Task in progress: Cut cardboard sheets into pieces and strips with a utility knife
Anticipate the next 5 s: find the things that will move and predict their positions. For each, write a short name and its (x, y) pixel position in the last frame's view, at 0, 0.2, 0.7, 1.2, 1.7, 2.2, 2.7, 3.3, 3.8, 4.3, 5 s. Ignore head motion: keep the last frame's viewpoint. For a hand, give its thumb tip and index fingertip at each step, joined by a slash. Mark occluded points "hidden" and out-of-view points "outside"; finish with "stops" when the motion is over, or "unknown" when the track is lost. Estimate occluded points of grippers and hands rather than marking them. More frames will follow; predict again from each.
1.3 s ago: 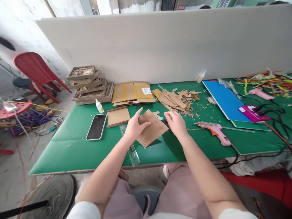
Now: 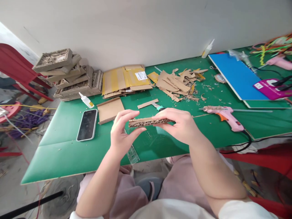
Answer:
square brown cardboard piece: (149, 122) (147, 126) (147, 121) (146, 115) (136, 117) (129, 117) (128, 120) (148, 128) (154, 126) (158, 129) (156, 127)
black and teal utility knife: (161, 108) (161, 108) (161, 108) (161, 108) (161, 108) (167, 109) (143, 122) (176, 125) (198, 149) (195, 144) (174, 131)
left hand: (145, 128)/(141, 114) (147, 131)/(147, 122) (144, 128)/(142, 120) (147, 132)/(147, 123) (136, 122)/(135, 118) (126, 112)/(124, 118) (126, 113)/(124, 116) (153, 125)/(142, 104) (165, 121)/(164, 115) (170, 138)/(160, 118) (169, 141)/(159, 120)
right hand: (154, 124)/(152, 123) (155, 124)/(152, 124) (156, 120)/(152, 108) (159, 116)/(153, 117) (166, 116)/(166, 108) (171, 115)/(172, 115) (151, 135)/(152, 122) (193, 126)/(181, 125) (196, 154)/(189, 146) (194, 149)/(184, 137) (178, 134)/(172, 123)

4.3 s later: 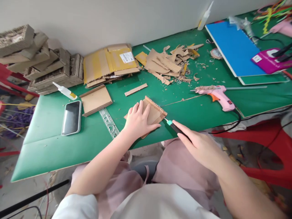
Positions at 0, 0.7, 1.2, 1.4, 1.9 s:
black and teal utility knife: (178, 129) (156, 116) (160, 117) (164, 120) (174, 127)
right hand: (181, 133)/(173, 122) (166, 119)/(160, 109) (171, 122)/(164, 111) (174, 125)/(167, 114) (186, 132)/(179, 120)

